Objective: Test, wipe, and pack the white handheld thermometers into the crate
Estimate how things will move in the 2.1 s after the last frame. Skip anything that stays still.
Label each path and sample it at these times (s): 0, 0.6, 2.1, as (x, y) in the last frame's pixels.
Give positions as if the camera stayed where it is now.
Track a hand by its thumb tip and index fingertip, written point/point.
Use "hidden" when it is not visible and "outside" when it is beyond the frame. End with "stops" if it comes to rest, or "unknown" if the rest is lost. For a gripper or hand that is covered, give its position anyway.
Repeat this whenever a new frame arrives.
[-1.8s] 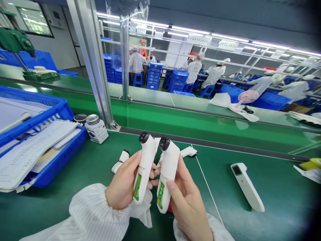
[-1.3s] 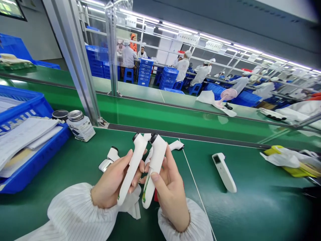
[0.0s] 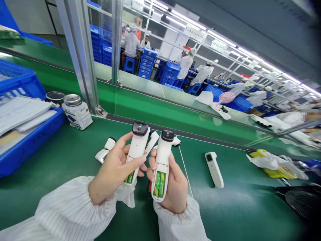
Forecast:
white handheld thermometer: (162, 165) (162, 167) (161, 192)
left hand: (147, 156)/(137, 133) (134, 141)/(147, 133) (126, 138)/(128, 132)
right hand: (169, 153)/(157, 153) (173, 152)/(155, 158) (178, 192)/(171, 180)

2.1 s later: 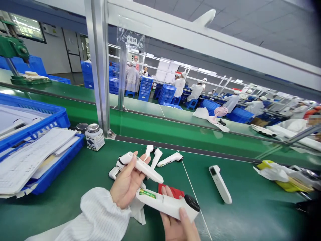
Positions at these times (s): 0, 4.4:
white handheld thermometer: (221, 184) (198, 180)
left hand: (135, 155)/(135, 150) (111, 159)/(113, 153)
right hand: (183, 203)/(176, 193) (199, 171)/(190, 164)

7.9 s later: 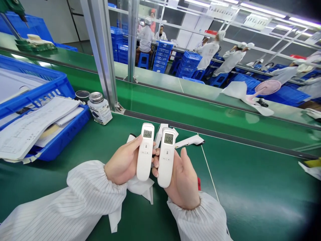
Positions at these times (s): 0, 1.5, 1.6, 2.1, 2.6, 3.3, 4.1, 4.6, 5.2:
white handheld thermometer: (167, 157) (159, 158) (156, 157) (106, 134) (108, 139) (106, 138) (106, 138) (107, 138) (144, 138)
white handheld thermometer: (145, 152) (145, 160) (142, 159) (92, 140) (97, 146) (96, 145) (96, 144) (97, 145) (128, 141)
white wiping cloth: (140, 188) (140, 188) (140, 188) (122, 178) (95, 97) (110, 173) (95, 168) (119, 171) (139, 178)
left hand: (145, 134)/(159, 144) (158, 152)/(159, 144) (155, 150)/(157, 142) (99, 125)/(105, 121) (102, 130)/(105, 128) (100, 132)/(103, 128) (101, 133)/(103, 128) (102, 132)/(104, 127) (140, 127)/(141, 124)
right hand: (182, 145)/(161, 148) (166, 147)/(156, 140) (168, 151)/(161, 140) (126, 170)/(116, 166) (98, 96)/(92, 97) (112, 176)/(101, 167) (102, 172)/(91, 161) (128, 177)/(118, 165) (157, 161)/(152, 163)

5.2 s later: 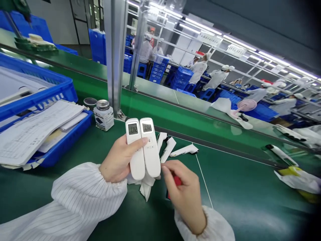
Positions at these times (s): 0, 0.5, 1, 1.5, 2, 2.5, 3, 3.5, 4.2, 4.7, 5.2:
white handheld thermometer: (150, 147) (142, 146) (144, 152) (144, 155) (144, 155) (139, 151) (130, 141) (127, 143) (128, 143) (132, 147) (133, 146)
white handheld thermometer: (135, 149) (127, 149) (131, 155) (130, 158) (129, 157) (124, 153) (115, 145) (116, 148) (116, 149) (120, 151) (119, 150)
white wiping cloth: (145, 186) (147, 184) (142, 200) (140, 200) (145, 203) (131, 206) (124, 197) (110, 99) (135, 149) (136, 171) (127, 189)
left hand: (148, 137)/(148, 133) (140, 137)/(139, 134) (144, 145)/(142, 142) (144, 147)/(143, 144) (143, 147)/(142, 144) (139, 142)/(138, 139) (129, 134)/(127, 130) (125, 132)/(123, 133) (125, 133)/(124, 133) (129, 138)/(130, 136) (131, 138)/(131, 135)
right hand: (162, 169)/(157, 171) (155, 186)/(144, 182) (154, 197)/(146, 197) (154, 198)/(147, 198) (158, 199)/(150, 204) (147, 208)/(132, 204) (132, 193)/(130, 180) (122, 100)/(114, 98) (152, 147)/(138, 141) (150, 176)/(138, 164) (138, 201)/(127, 185)

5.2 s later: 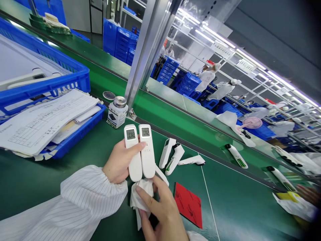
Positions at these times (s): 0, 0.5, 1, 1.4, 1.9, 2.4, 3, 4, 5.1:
white handheld thermometer: (147, 151) (187, 180) (205, 176) (189, 183) (186, 181) (184, 181) (187, 181) (196, 184) (192, 184)
white handheld thermometer: (133, 153) (175, 167) (182, 171) (168, 172) (169, 171) (166, 170) (171, 173) (168, 170) (164, 173)
white wiping cloth: (141, 197) (155, 211) stops
left hand: (147, 142)/(145, 139) (191, 169)/(181, 156) (192, 171)/(184, 173) (170, 154)/(182, 168) (169, 152)/(184, 167) (167, 150)/(181, 168) (174, 152)/(181, 167) (171, 154)/(178, 165) (170, 151)/(176, 167)
right hand: (148, 211)/(139, 192) (194, 165)/(179, 157) (200, 181)/(190, 172) (199, 167)/(181, 171) (199, 166)/(180, 163) (198, 167)/(181, 166) (194, 173)/(183, 157) (198, 174)/(189, 166) (198, 185)/(202, 159)

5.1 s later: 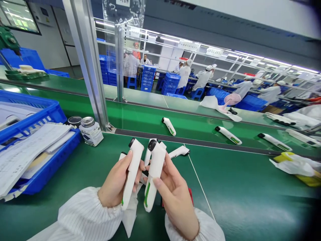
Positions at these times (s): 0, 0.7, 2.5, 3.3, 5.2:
white handheld thermometer: (154, 174) (157, 173) (152, 177) (217, 194) hidden
white handheld thermometer: (132, 173) (135, 172) (134, 160) hidden hidden
left hand: (135, 151)/(144, 164) (138, 154)/(146, 158) (122, 152)/(124, 145) (177, 145)/(174, 127) unknown
right hand: (156, 174)/(163, 149) (162, 163)/(161, 151) (157, 184)/(157, 178) (200, 196)/(206, 178) unknown

